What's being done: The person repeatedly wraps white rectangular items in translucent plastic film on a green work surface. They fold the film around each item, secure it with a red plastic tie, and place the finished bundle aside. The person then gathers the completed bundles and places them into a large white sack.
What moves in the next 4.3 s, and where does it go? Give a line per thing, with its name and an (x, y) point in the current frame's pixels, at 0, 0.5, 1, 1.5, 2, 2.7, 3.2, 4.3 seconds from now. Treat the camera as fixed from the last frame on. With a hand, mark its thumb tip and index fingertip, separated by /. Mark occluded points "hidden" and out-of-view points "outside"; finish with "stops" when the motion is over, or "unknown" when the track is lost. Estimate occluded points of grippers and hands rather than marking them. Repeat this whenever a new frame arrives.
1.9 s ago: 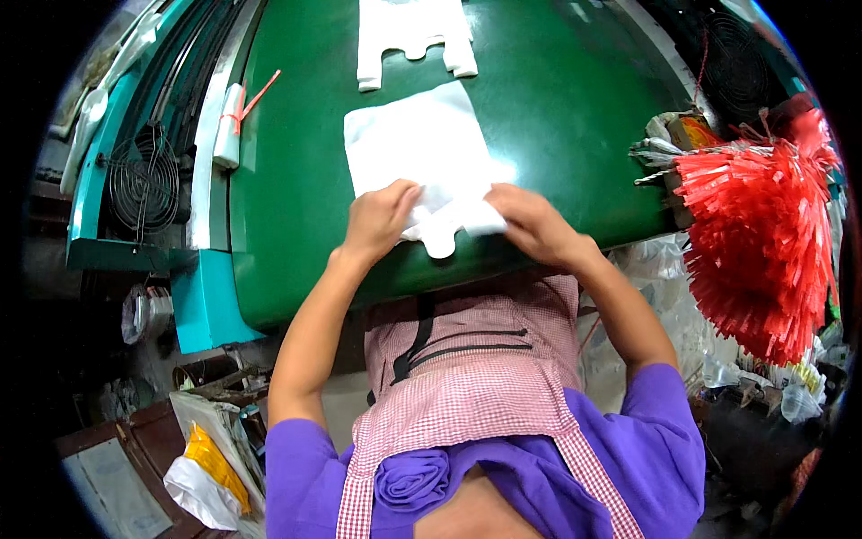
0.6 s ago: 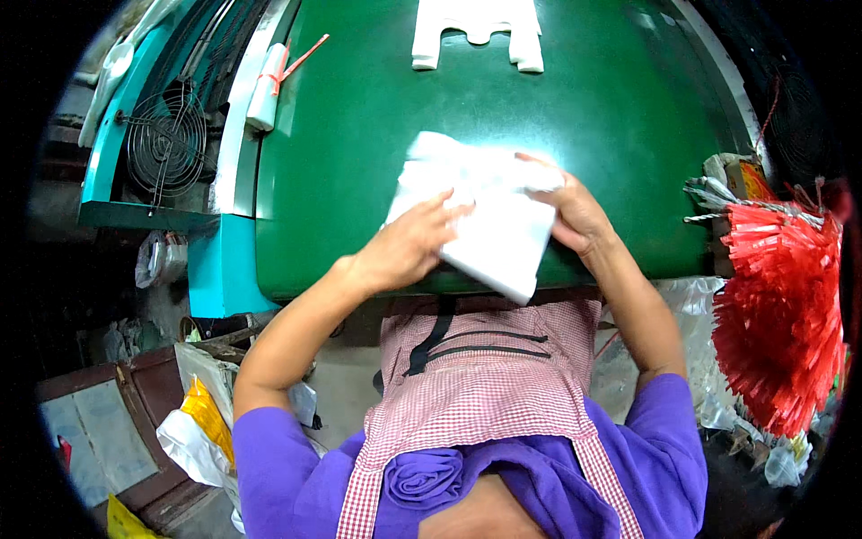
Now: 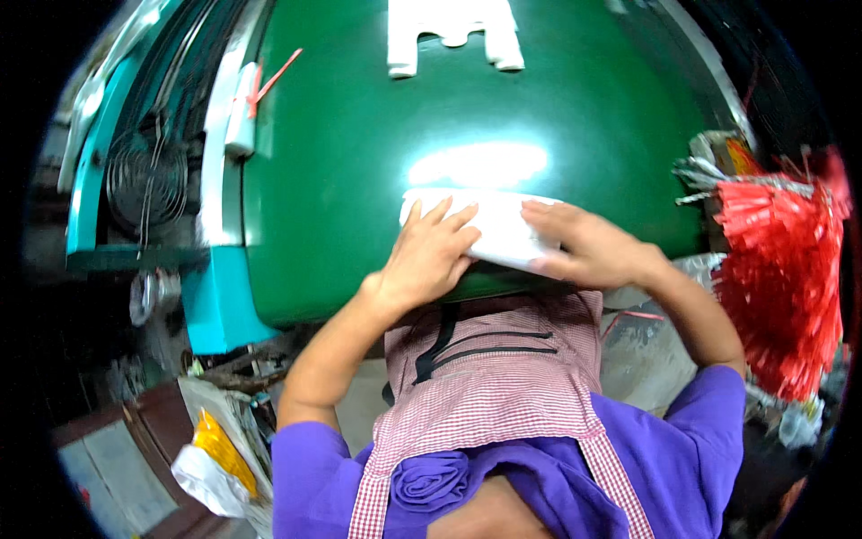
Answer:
stack of white plastic bags: (485, 226) (509, 219) (445, 260) (473, 225) (473, 212) (442, 215) (409, 234) (282, 99)
red plastic tie: hidden hidden (609, 179) (478, 196) (457, 180) (456, 229) (418, 245) (275, 86)
left hand: (461, 259)/(475, 234) (472, 219)/(469, 189) (437, 267)/(442, 247) (451, 218)/(462, 196) (430, 194)/(427, 199) (444, 265)/(452, 255) (432, 289)/(431, 283) (295, 155)/(283, 139)
right hand: (539, 264)/(523, 219) (569, 173)/(564, 160) (496, 255)/(484, 247) (473, 227)/(467, 238) (437, 237)/(441, 236) (473, 236)/(444, 229) (450, 255)/(428, 251) (312, 104)/(311, 77)

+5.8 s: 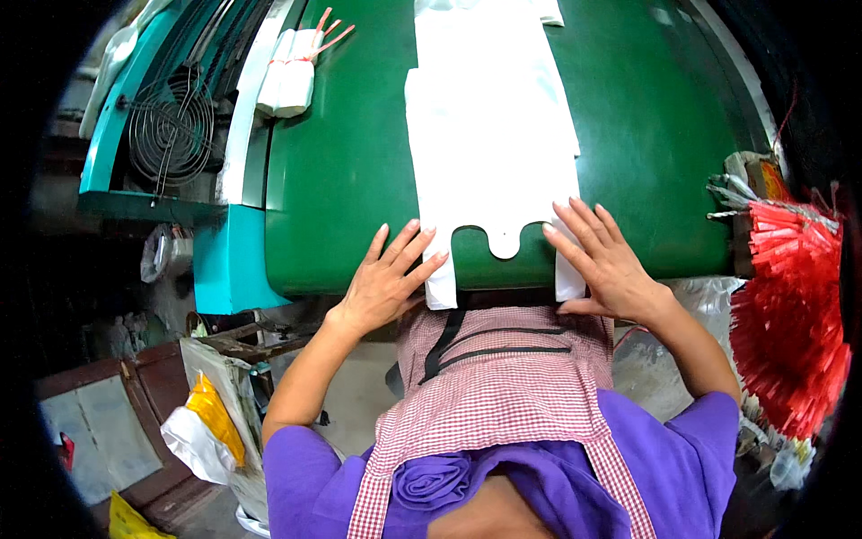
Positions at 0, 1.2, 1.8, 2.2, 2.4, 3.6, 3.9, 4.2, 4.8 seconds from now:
stack of white plastic bags: (492, 155) (492, 157) (497, 232) (510, 204) (512, 228) (473, 255) (474, 236) (486, 255) (494, 228)
red plastic tie: hidden hidden hidden hidden hidden (744, 263) (744, 259) (601, 182) (483, 199)
left hand: (418, 299)/(446, 254) (474, 206)/(484, 179) (439, 265)/(461, 248) (465, 219)/(486, 206) (468, 263)/(491, 240) (457, 258)/(466, 234) (459, 237)/(474, 212) (460, 251)/(471, 226) (487, 212)/(492, 189)
right hand: (568, 296)/(548, 227) (506, 234)/(507, 182) (539, 232)/(520, 197) (558, 234)/(533, 215) (539, 289)/(544, 225) (572, 250)/(556, 249) (722, 256)/(714, 258) (488, 312)/(483, 302) (515, 232)/(499, 221)

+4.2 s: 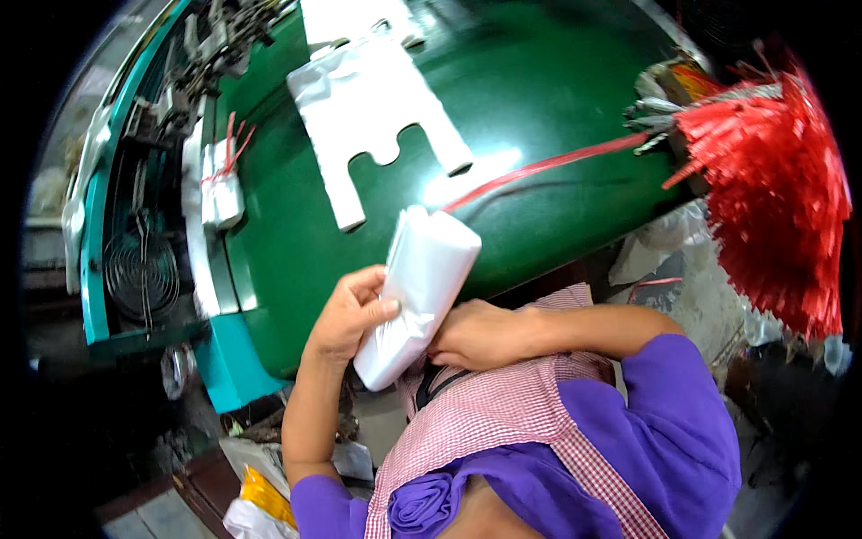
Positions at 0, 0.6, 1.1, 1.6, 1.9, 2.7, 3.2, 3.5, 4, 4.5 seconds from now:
stack of white plastic bags: (418, 294) (431, 263) (424, 251) (416, 287) (355, 232) (245, 209) stops
stack of white plastic bags: (366, 101) (366, 101) (366, 101) (366, 101) (366, 101) (404, 194) (405, 204) (404, 214) (389, 198) (403, 231)
red plastic tie: (505, 179) (399, 245) (401, 249) (392, 253) (341, 227) (250, 206) stops
left hand: (390, 300)/(399, 272) (413, 252)/(410, 229) (427, 269)/(420, 267) (352, 207)/(348, 213) (315, 255)/(276, 233) (401, 350)/(395, 291) (404, 259)/(399, 249) (411, 305)/(418, 285) (396, 253)/(392, 227) (389, 289)/(399, 271)
right hand: (449, 340)/(444, 332) (443, 261)/(427, 256) (429, 236)/(411, 239) (434, 309)/(427, 290) (342, 250)/(331, 225) (484, 293)/(444, 237) (482, 274)/(468, 265) (445, 285)/(444, 269) (435, 263)/(411, 218) (458, 217)/(435, 204)

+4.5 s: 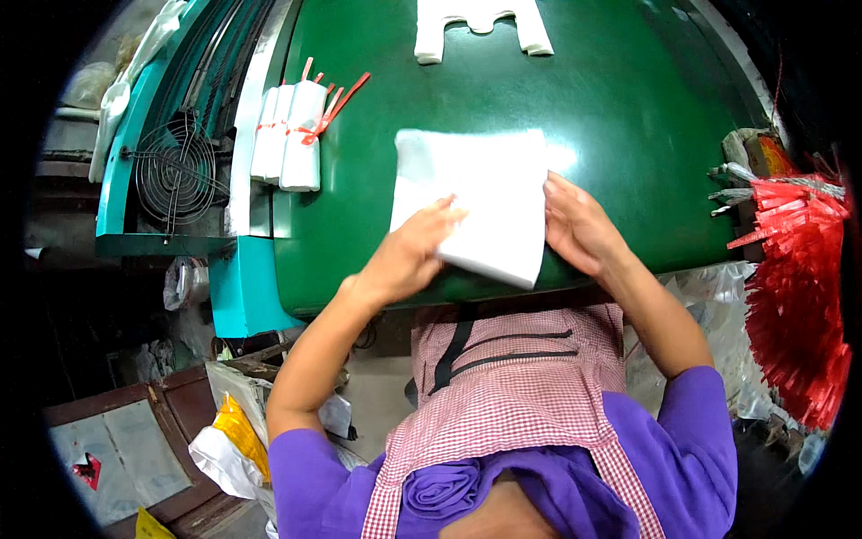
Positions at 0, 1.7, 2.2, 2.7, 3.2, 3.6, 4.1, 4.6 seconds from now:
stack of white plastic bags: (471, 202) (468, 267) (483, 248) (493, 223) (509, 216) (443, 157) (330, 99) (328, 107)
stack of white plastic bags: (481, 13) (481, 13) (481, 13) (481, 13) (481, 13) (481, 13) outside (495, 138)
red plastic tie: hidden (643, 185) (454, 193) (440, 188) (452, 244) (455, 155) (336, 102) (341, 95)
left hand: (442, 256)/(458, 240) (455, 279)/(463, 253) (450, 231)/(461, 210) (443, 199)/(445, 202) (436, 221)/(432, 216) (357, 146)/(353, 135) (351, 141)/(349, 124) (435, 310)/(448, 245)
right hand: (538, 206)/(514, 186) (572, 240)/(568, 236) (488, 277)/(481, 273) (464, 268)/(469, 257) (470, 248)/(468, 240) (473, 174)/(451, 132) (500, 33)/(495, 30) (549, 288)/(534, 221)

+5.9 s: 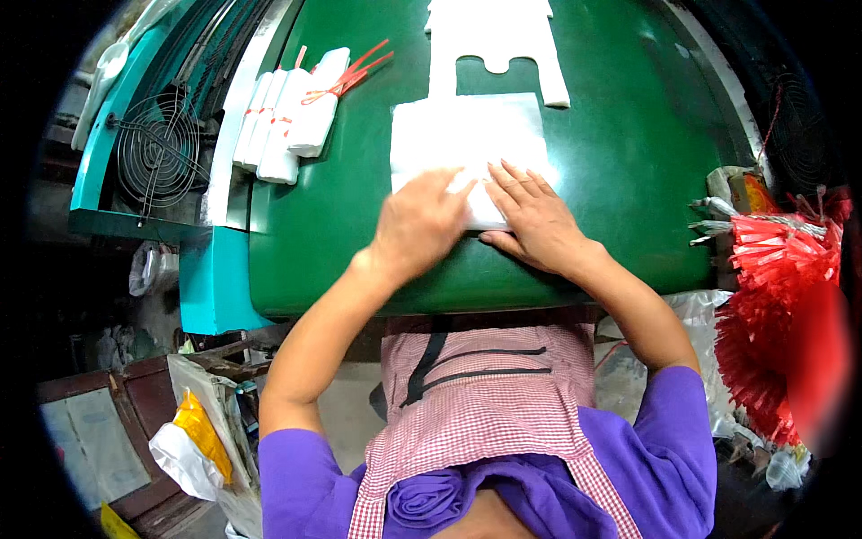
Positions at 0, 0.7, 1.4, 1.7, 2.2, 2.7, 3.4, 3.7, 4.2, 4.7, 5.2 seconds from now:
stack of white plastic bags: (469, 155) (469, 241) (492, 246) (521, 231) (480, 275) (461, 223) (501, 255) (485, 237) (424, 220) (322, 106) (334, 110)
stack of white plastic bags: (493, 30) (493, 30) (493, 30) (493, 30) (493, 30) (493, 30) (493, 30) (493, 30) (493, 30) (489, 23) (496, 162)
red plastic tie: hidden hidden hidden hidden (675, 206) (571, 284) (477, 210) (466, 228) (430, 208) (332, 109) (347, 105)
left hand: (466, 208)/(471, 175) (444, 267)/(456, 251) (440, 283)/(451, 254) (468, 224)/(465, 199) (453, 283)/(455, 261) (435, 224)/(443, 203) (440, 219)/(441, 220) (463, 267)/(463, 263) (369, 157)/(364, 151) (358, 152)/(358, 139) (432, 319)/(455, 267)
right hand: (489, 233)/(491, 183) (529, 262)/(499, 244) (520, 290)/(518, 250) (550, 192)/(547, 180) (601, 218)/(587, 215) (517, 334)/(521, 320) (459, 292)/(463, 281) (464, 238)/(452, 228) (467, 230)/(448, 181) (493, 90)/(504, 82) (480, 136)/(484, 106)

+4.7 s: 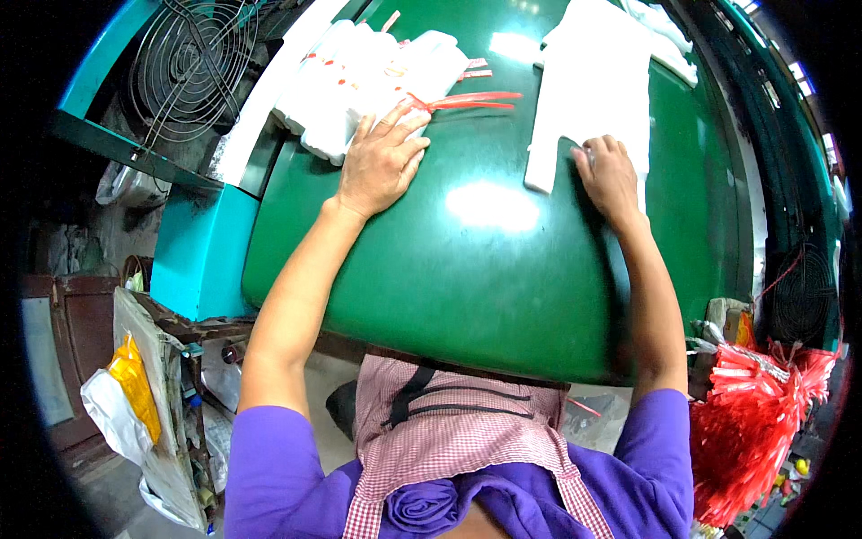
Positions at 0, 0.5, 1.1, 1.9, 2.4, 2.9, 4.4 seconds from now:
stack of white plastic bags: (415, 94) (429, 107) stops
stack of white plastic bags: (595, 88) (553, 229) (552, 241) (541, 216) (540, 212) (529, 279) (461, 325)
red plastic tie: (428, 105) (460, 115) stops
left hand: (419, 157)/(425, 143) (443, 361)/(487, 321) (489, 295)/(493, 288) (530, 264)/(533, 244) (498, 270)/(507, 257) (502, 291)/(520, 287) (458, 319)/(456, 304)
right hand: (575, 156)/(585, 151) (546, 196)/(559, 166) (578, 368)/(572, 354) (533, 303)/(551, 253) (584, 316)/(564, 281) (554, 311)/(533, 292) (600, 349)/(585, 343)

